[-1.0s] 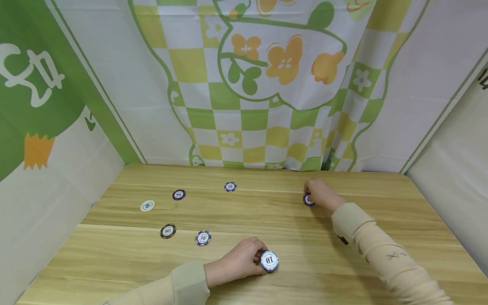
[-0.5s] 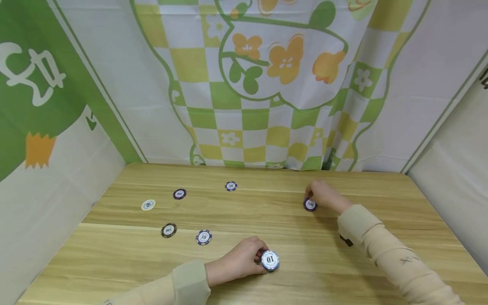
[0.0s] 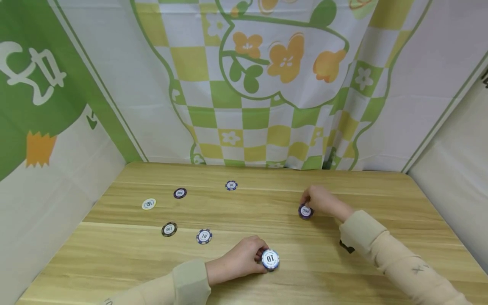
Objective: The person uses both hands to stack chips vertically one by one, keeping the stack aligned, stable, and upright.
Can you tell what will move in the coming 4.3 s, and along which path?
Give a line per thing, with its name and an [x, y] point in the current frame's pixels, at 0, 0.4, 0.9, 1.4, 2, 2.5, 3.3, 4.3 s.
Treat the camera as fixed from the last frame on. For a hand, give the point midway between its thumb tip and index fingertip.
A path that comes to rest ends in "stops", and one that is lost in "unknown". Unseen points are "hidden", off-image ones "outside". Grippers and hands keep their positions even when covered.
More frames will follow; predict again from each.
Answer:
purple 500 poker chip: [306, 212] [302, 216] [296, 223] [287, 228] [276, 244] [272, 255] stops
right hand: [297, 203] [293, 209] [289, 214] [281, 220] [270, 235] [266, 246] [264, 248] [266, 263]

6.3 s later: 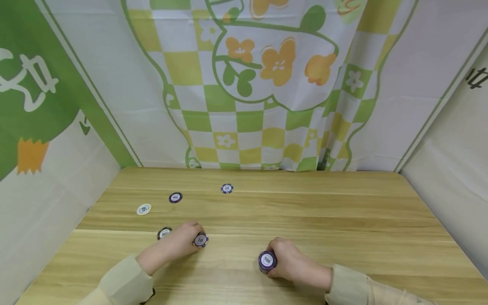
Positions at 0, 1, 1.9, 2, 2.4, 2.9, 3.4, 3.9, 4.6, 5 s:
gray-blue 10 poker chip: [201, 240] [205, 241] [207, 242] [207, 243] [207, 244] [207, 244] [214, 244] [230, 246] [246, 251] [253, 253]
left hand: [196, 239] [201, 239] [205, 240] [205, 240] [205, 242] [204, 236] [211, 236] [226, 240] [244, 246] [248, 245]

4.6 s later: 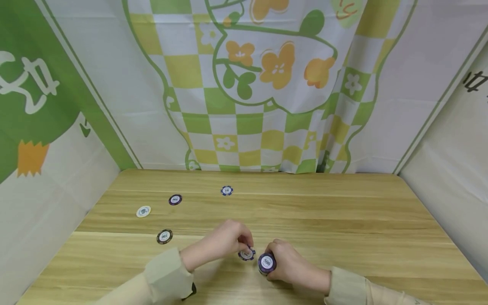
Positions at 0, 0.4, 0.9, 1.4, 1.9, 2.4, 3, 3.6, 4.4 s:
gray-blue 10 poker chip: [246, 253] [253, 255] [260, 256] [265, 259] stops
left hand: [244, 248] [248, 247] [251, 248] [255, 251] [256, 253] [256, 253] [257, 252] [250, 232] [235, 202]

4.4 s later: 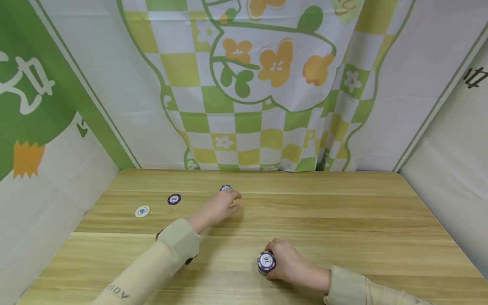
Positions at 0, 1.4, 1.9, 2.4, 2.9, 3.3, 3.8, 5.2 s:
blue 10 poker chip: [226, 188] [228, 190] [229, 194] [229, 197] [231, 198] [231, 202] [235, 208] [247, 234]
left hand: [234, 201] [224, 189] [224, 193] [223, 196] [225, 197] [226, 197] [229, 204] [245, 228]

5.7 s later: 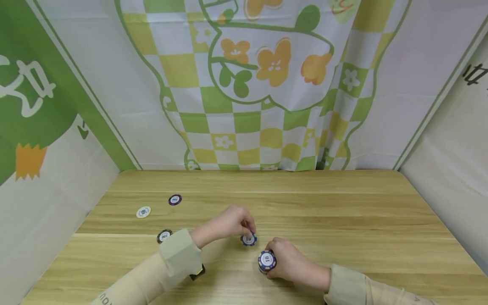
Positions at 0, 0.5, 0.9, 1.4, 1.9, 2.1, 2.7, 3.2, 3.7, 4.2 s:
blue 10 poker chip: [249, 239] [252, 243] [255, 247] [260, 252] [265, 257] stops
left hand: [246, 232] [247, 234] [249, 238] [253, 242] [257, 247] [258, 248] [258, 249] [254, 247] [237, 239] [218, 225]

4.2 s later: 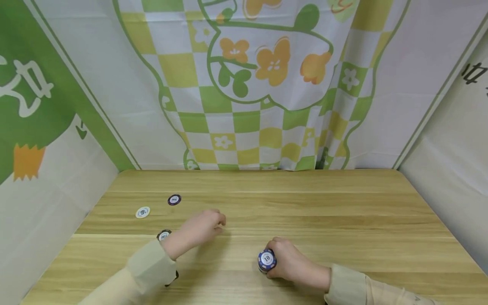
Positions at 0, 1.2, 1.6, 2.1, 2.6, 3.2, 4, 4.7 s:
black 100 poker chip: [164, 236] [164, 236] [164, 236] [166, 235] [167, 236] [169, 238] [188, 239] [203, 245]
left hand: [218, 225] [175, 221] [169, 226] [165, 234] [165, 234] [167, 231] [185, 235] [199, 239]

